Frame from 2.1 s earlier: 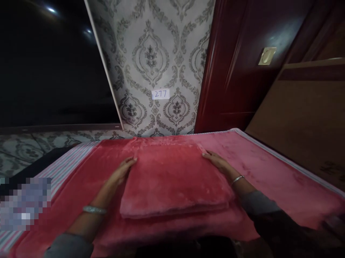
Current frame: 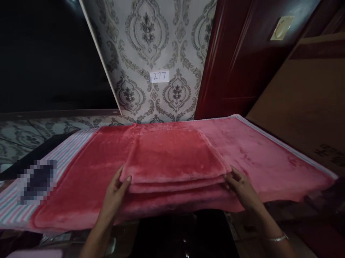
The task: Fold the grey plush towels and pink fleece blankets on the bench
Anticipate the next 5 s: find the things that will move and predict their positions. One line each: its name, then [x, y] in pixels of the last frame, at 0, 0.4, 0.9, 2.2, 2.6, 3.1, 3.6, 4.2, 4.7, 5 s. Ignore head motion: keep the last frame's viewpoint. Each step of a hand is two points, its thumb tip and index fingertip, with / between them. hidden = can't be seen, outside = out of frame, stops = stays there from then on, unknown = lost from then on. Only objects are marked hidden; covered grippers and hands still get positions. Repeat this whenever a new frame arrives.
left hand: [134, 177]/[129, 168] [133, 177]/[132, 180] [131, 177]/[131, 182] [166, 169]/[163, 155] [189, 148]/[192, 143] [193, 149]/[194, 140] [189, 148]/[192, 141] [169, 145]/[170, 138] [162, 156]/[163, 145] [153, 184]/[157, 169]
right hand: [219, 175]/[219, 171] [222, 172]/[223, 165] [223, 172]/[222, 173] [180, 163]/[180, 151] [183, 171]/[181, 156] [183, 174]/[181, 158] [185, 173]/[181, 159] [162, 181]/[157, 166] [165, 184]/[159, 173] [146, 155]/[143, 145]

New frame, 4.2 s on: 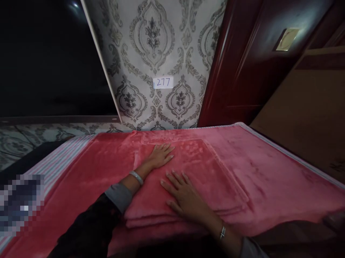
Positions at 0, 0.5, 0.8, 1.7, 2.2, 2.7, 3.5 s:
left hand: [173, 157]/[174, 148] [166, 170]/[167, 157] [157, 206]/[161, 187] [152, 209]/[160, 193] [187, 214]/[191, 197] [182, 214]/[188, 200] [211, 225]/[215, 199]
right hand: [167, 203]/[161, 183] [171, 207]/[164, 192] [149, 170]/[145, 157] [144, 165]/[141, 153] [168, 168]/[162, 156] [170, 157]/[166, 149] [195, 153]/[193, 145]

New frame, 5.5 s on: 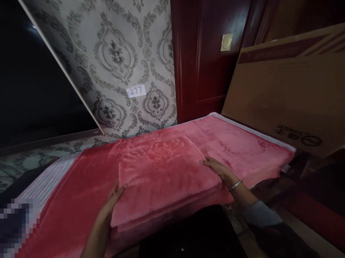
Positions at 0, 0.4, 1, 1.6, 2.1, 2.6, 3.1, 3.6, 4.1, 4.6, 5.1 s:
folded pink fleece blanket: [163, 178] [162, 177] [166, 169] [169, 168] [165, 166] [167, 167] stops
left hand: [125, 180]/[119, 174] [141, 166]/[137, 157] unknown
right hand: [198, 161]/[195, 160] [199, 160]/[195, 159] [204, 165]/[197, 160] [204, 157]/[204, 151] [205, 165]/[205, 158] [208, 162]/[208, 154] [195, 180]/[193, 165] [202, 180]/[198, 169] [186, 174]/[184, 162] [192, 180]/[187, 169] [148, 204]/[141, 189]

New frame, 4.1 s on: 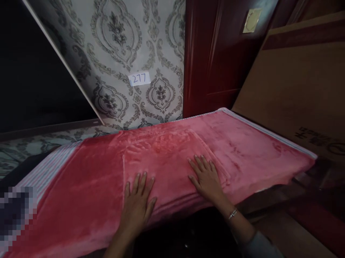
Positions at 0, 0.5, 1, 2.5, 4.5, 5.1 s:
left hand: [153, 196]/[154, 178] [140, 214]/[147, 198] [142, 162]/[141, 150] [119, 216]/[122, 189] [133, 140]/[131, 136] [153, 151]/[148, 144]
right hand: [190, 175]/[188, 161] [196, 183]/[191, 170] [147, 204]/[140, 187] [194, 199]/[189, 202] [191, 127]/[190, 125] [175, 145]/[176, 139]

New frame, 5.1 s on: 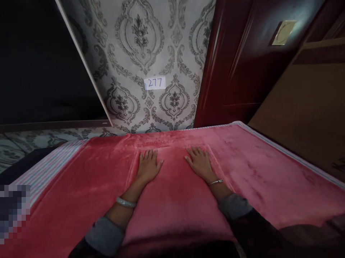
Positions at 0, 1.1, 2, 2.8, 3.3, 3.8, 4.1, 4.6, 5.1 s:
left hand: [161, 160]/[156, 151] [164, 159]/[167, 150] [195, 158]/[199, 151] [197, 171]/[201, 160] [183, 228]/[188, 200] [165, 256]/[177, 229] [163, 223]/[161, 195] [144, 241]/[150, 218] [127, 228]/[138, 213]
right hand: [186, 156]/[186, 150] [175, 177]/[170, 163] [201, 197]/[193, 177] [230, 223]/[218, 197] [161, 168]/[157, 157] [159, 170]/[156, 159] [136, 170]/[133, 160] [134, 173]/[132, 163] [146, 226]/[137, 198]

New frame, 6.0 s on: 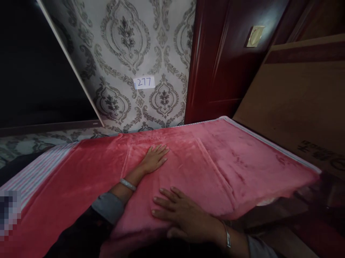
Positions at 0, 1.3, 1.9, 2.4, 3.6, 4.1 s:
left hand: [166, 158]/[169, 150] [199, 156]/[202, 149] [182, 155]/[185, 149] [172, 161]/[176, 153] [147, 156]/[150, 149] [147, 153]/[146, 143]
right hand: [167, 241]/[152, 213] [197, 202]/[187, 181] [185, 219]/[172, 194] [166, 251]/[149, 223] [132, 237]/[118, 214] [160, 243]/[146, 215]

